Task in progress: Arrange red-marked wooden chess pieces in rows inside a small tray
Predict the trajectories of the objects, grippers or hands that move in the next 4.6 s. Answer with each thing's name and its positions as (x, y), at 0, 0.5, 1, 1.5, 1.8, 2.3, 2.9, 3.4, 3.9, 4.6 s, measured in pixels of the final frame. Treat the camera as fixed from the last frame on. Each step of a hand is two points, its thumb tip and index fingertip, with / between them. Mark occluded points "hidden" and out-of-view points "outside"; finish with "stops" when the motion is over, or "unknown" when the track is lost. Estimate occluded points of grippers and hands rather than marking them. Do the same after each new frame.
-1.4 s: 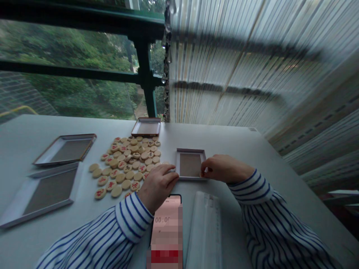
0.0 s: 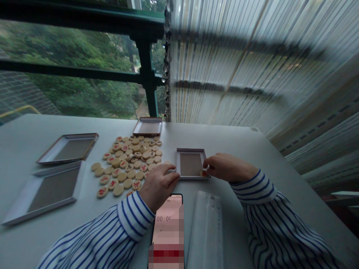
left hand: (178, 177)/(180, 176) (178, 177)/(180, 176) (178, 177)/(180, 176) (178, 178)/(180, 176) (178, 177)/(180, 176) (178, 177)/(180, 176) (178, 178)/(180, 176) (178, 178)/(180, 176) (178, 177)/(180, 176) (159, 159)/(160, 154)
right hand: (206, 172)/(205, 172) (207, 173)/(203, 175) (208, 173)/(204, 176) (207, 173)/(204, 175) (207, 173)/(204, 176) (203, 174)/(204, 174) (206, 173)/(203, 175) (209, 173)/(203, 176) (205, 173)/(204, 174) (205, 155)/(200, 154)

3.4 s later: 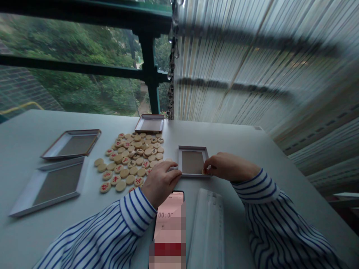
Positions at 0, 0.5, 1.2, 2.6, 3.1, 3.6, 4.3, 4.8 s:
left hand: (180, 175)/(182, 173) (180, 174)/(182, 173) (161, 156)/(162, 151) (146, 166)/(149, 164) (151, 173)/(152, 165) (152, 172)/(152, 167) stops
right hand: (210, 171)/(205, 174) (207, 171)/(206, 171) (207, 153)/(202, 152) (169, 159)/(166, 158) (166, 171)/(162, 165) stops

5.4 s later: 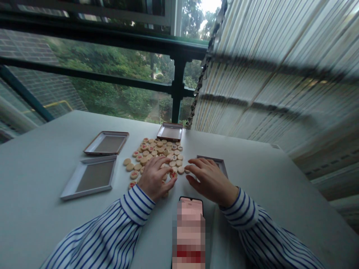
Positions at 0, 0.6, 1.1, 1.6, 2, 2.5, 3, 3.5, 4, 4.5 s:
round wooden chess piece with red character: (173, 175) (178, 176) (182, 177) (193, 174) (204, 171) (201, 174) (203, 176) stops
left hand: (174, 176)/(173, 171) (178, 177)/(177, 173) (182, 179)/(182, 174) (194, 177)/(194, 171) (204, 175)/(204, 170) (201, 176)/(201, 173) (203, 180)/(203, 174) (204, 180)/(203, 175) (200, 177)/(202, 174) (201, 176)/(201, 174)
right hand: (189, 177)/(185, 171) (196, 172)/(193, 164) (212, 171)/(207, 164) (215, 171)/(210, 166) (216, 170)/(211, 168) (212, 173)/(207, 172) (208, 176)/(204, 177) stops

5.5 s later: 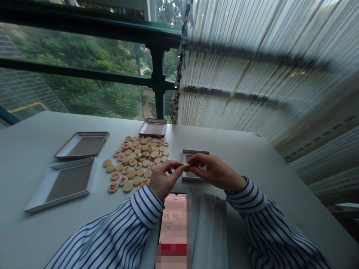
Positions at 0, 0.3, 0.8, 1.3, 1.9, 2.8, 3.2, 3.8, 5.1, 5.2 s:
round wooden chess piece with red character: (187, 167) (187, 169) (187, 171) (186, 167) (186, 168) (186, 166) (185, 167) (187, 168) (199, 166) (200, 167)
left hand: (184, 168)/(183, 166) (184, 168)/(184, 167) (185, 169)/(184, 167) (184, 166)/(182, 165) (184, 167)/(182, 164) (185, 166)/(183, 165) (184, 166)/(184, 163) (185, 166)/(184, 164) (184, 176)/(188, 170) (184, 176)/(189, 171)
right hand: (191, 169)/(187, 167) (192, 170)/(186, 171) (192, 169)/(186, 171) (190, 169)/(186, 167) (190, 169)/(185, 167) (190, 169)/(184, 165) (189, 168)/(183, 166) (189, 171)/(185, 166) (201, 168)/(199, 167) (202, 168)/(201, 168)

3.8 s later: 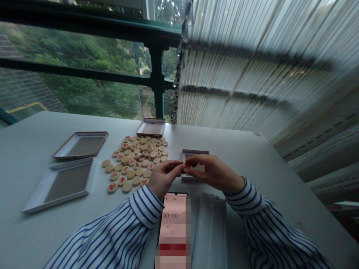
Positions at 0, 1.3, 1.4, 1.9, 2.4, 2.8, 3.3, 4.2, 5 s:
round wooden chess piece with red character: (186, 168) (199, 166) (200, 167) (201, 171) (200, 173) stops
left hand: (184, 166)/(184, 164) (184, 176)/(188, 170) (184, 176)/(188, 171) (184, 176)/(188, 175) stops
right hand: (189, 171)/(184, 166) (201, 168)/(198, 167) (201, 168)/(200, 168) (202, 171)/(202, 172) (200, 174)/(201, 174) (200, 175)/(200, 174) (201, 176)/(199, 175) (202, 173)/(201, 175) (203, 173)/(201, 176)

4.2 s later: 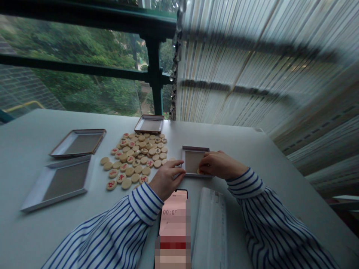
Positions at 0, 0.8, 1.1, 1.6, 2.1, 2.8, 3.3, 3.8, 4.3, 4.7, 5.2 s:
left hand: (184, 173)/(187, 173) (183, 173)/(187, 173) (183, 173)/(186, 173) (183, 173)/(187, 173) (184, 173)/(187, 173) (184, 173)/(187, 173) (183, 171)/(186, 167) (176, 165)/(178, 164) (146, 157)/(147, 156) (140, 169)/(142, 168) (140, 188)/(142, 181)
right hand: (202, 169)/(201, 171) (203, 169)/(200, 172) (202, 169)/(200, 172) (200, 171)/(197, 171) (200, 172)/(197, 175) (202, 170)/(198, 172) (203, 153)/(198, 151) (201, 152)/(198, 149) (197, 154)/(195, 152) (186, 161)/(183, 158) (160, 175)/(156, 171)

